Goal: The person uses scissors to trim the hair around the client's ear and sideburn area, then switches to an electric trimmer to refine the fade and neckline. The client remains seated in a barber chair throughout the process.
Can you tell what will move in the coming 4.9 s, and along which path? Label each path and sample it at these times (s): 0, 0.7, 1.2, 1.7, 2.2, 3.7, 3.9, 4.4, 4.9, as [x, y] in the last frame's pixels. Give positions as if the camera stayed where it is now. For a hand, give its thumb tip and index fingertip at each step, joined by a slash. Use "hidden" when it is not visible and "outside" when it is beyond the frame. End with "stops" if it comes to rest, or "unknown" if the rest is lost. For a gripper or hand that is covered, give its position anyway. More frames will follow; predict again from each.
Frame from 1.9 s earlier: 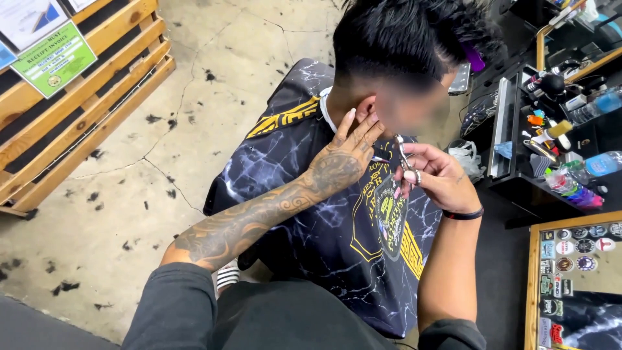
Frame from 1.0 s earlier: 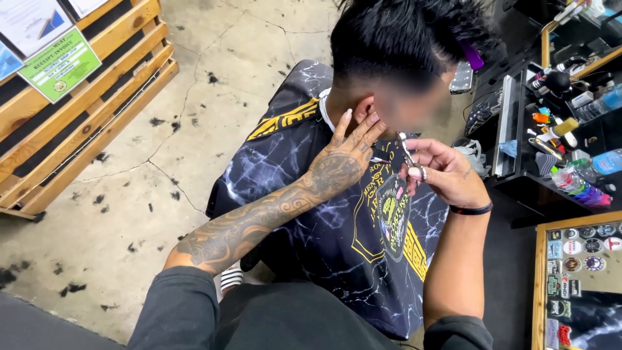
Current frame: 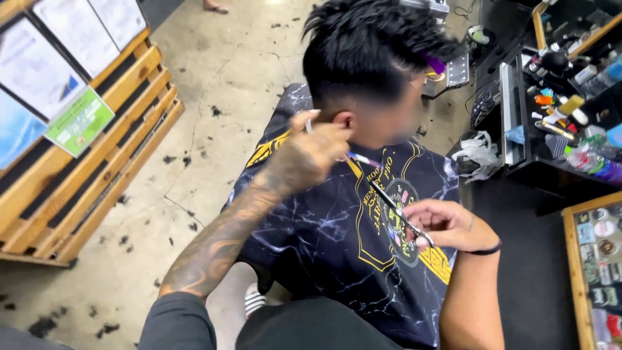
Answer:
silver barber scissors: [400, 215] [421, 201] [390, 156] [379, 147] [376, 145] [371, 147] stops
small blue, white and red striped fade brush: [358, 158] [340, 154] [360, 161] stops
left hand: [349, 157]/[344, 150] [327, 142]/[316, 142] [346, 150]/[349, 146] [356, 155]/[348, 148] [355, 155]/[347, 148] [355, 157]/[353, 149] [355, 158]/[352, 150] [348, 151]/[354, 147] [348, 152]/[354, 146]
right hand: [416, 245]/[398, 214] [431, 237]/[420, 204] [404, 194]/[392, 165] [393, 180]/[380, 151] [390, 178]/[378, 148] [385, 179]/[374, 152] [383, 174]/[373, 148] stops

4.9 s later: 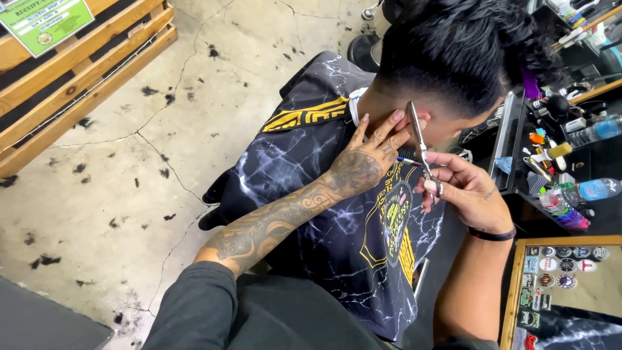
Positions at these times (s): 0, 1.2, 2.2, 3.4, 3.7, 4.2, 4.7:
silver barber scissors: [423, 152] [397, 235] [407, 167] [408, 151] [407, 149] [404, 151] [402, 153]
small blue, white and red striped fade brush: [406, 158] [407, 87] hidden hidden hidden hidden hidden
left hand: [394, 150]/[400, 145] [392, 83]/[386, 79] [400, 160]/[398, 147] [391, 158]/[402, 143] stops
right hand: [431, 188]/[422, 156] [408, 269]/[396, 235] [409, 211]/[406, 176] [412, 188]/[408, 157] [412, 185]/[407, 155] [409, 186]/[404, 156] [406, 187]/[405, 158]

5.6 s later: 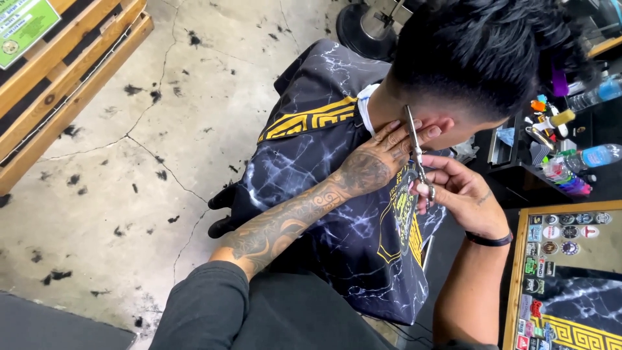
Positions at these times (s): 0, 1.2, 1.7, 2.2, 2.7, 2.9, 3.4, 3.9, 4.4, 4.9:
silver barber scissors: [417, 155] [433, 249] [396, 243] [385, 229] [372, 213] [392, 201] [396, 201] [403, 172] [402, 156] [407, 154]
small blue, white and red striped fade brush: hidden [390, 105] [368, 114] outside outside outside [378, 6] [367, 42] stops
left hand: [408, 156]/[416, 144] [375, 92]/[375, 96] [357, 101]/[356, 100] [462, 40]/outside [459, 54]/outside [443, 70]/outside [401, 101]/[386, 24] [400, 117]/[377, 49] stops
right hand: [422, 192]/[418, 159] [441, 280]/[431, 249] [403, 273]/[397, 243] unknown

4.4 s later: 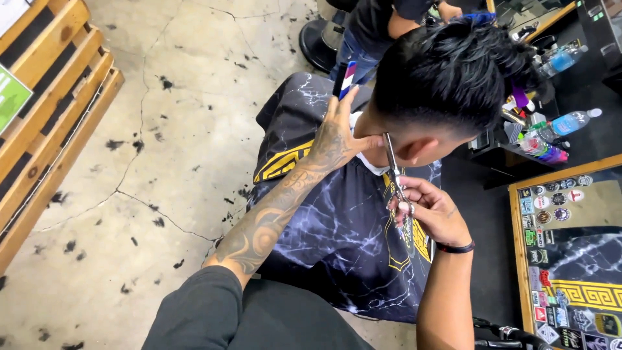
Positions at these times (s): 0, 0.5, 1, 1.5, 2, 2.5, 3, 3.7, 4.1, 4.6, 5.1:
silver barber scissors: [396, 175] [399, 172] [400, 176] [402, 237] [459, 220] [448, 174] [450, 169] [456, 173] stops
small blue, white and red striped fade brush: [345, 81] [344, 80] [347, 80] [395, 138] [396, 203] [404, 208] [402, 208] [399, 209] stops
left hand: [385, 142]/[355, 84] [386, 144]/[355, 84] [386, 144]/[357, 85] [384, 154]/[374, 154] [397, 169]/[421, 164] [407, 170]/[409, 162] [403, 170]/[405, 157] [400, 172]/[392, 167] [397, 173]/[388, 171] stops
right hand: [403, 208]/[397, 180] [408, 206]/[401, 177] [408, 211]/[401, 180] [409, 270]/[402, 238] [460, 255]/[452, 221] [466, 208]/[451, 181] [470, 203]/[452, 175] [478, 205]/[456, 178] [480, 202]/[458, 175] stops

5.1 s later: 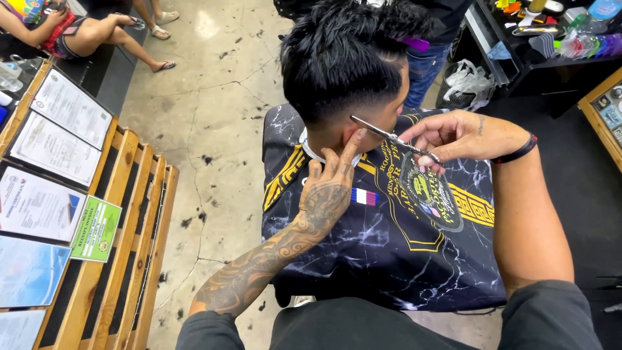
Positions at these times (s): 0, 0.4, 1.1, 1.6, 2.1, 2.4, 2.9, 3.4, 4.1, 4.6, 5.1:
silver barber scissors: [394, 138] [405, 177] [438, 237] [466, 247] [446, 310] outside outside outside outside outside outside
small blue, white and red striped fade brush: [363, 196] [361, 204] [358, 116] [379, 135] [407, 272] [355, 336] outside outside outside outside outside
left hand: [344, 164]/[338, 166] [344, 167]/[345, 164] [356, 137]/[332, 136] [383, 155]/[361, 156] [412, 299]/[414, 278] outside outside outside outside outside outside
right hand: [428, 158]/[398, 143] [442, 199]/[409, 179] [459, 263]/[433, 240] [486, 274]/[457, 251] [461, 330]/[428, 307] outside outside outside outside outside outside

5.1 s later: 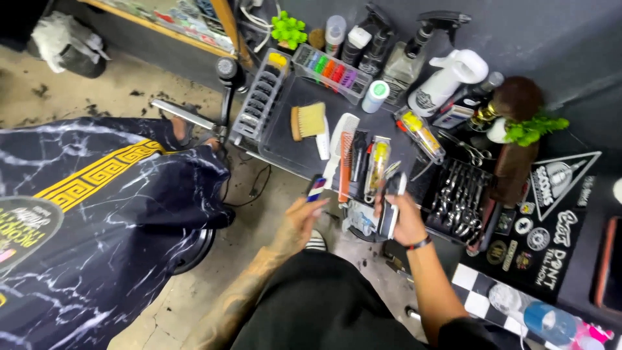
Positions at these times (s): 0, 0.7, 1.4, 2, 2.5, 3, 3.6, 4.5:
small blue, white and red striped fade brush: [316, 189] [250, 127] [247, 112] hidden hidden hidden [198, 242] [221, 237]
white and black electric hair clipper: [392, 206] [309, 228] [316, 222] [247, 222] [205, 298] [232, 262] [227, 264] [241, 254]
wooden duster brush with pale yellow bristles: [308, 122] [308, 122] [308, 122] [308, 122] [270, 176] [221, 245] [198, 269] [239, 217]
left hand: [317, 213]/[324, 202] [255, 149]/[254, 148] [249, 139]/[244, 129] [254, 216]/[254, 213] [180, 302]/[216, 291] [189, 263]/[226, 254] [238, 258]/[226, 245] [248, 271]/[232, 246]
right hand: [385, 196]/[377, 188] [307, 199]/[298, 227] [300, 223]/[304, 214] [288, 181]/[283, 154] [294, 121]/[291, 118] [237, 238]/[213, 219] [231, 245]/[204, 243] [265, 203]/[244, 188]

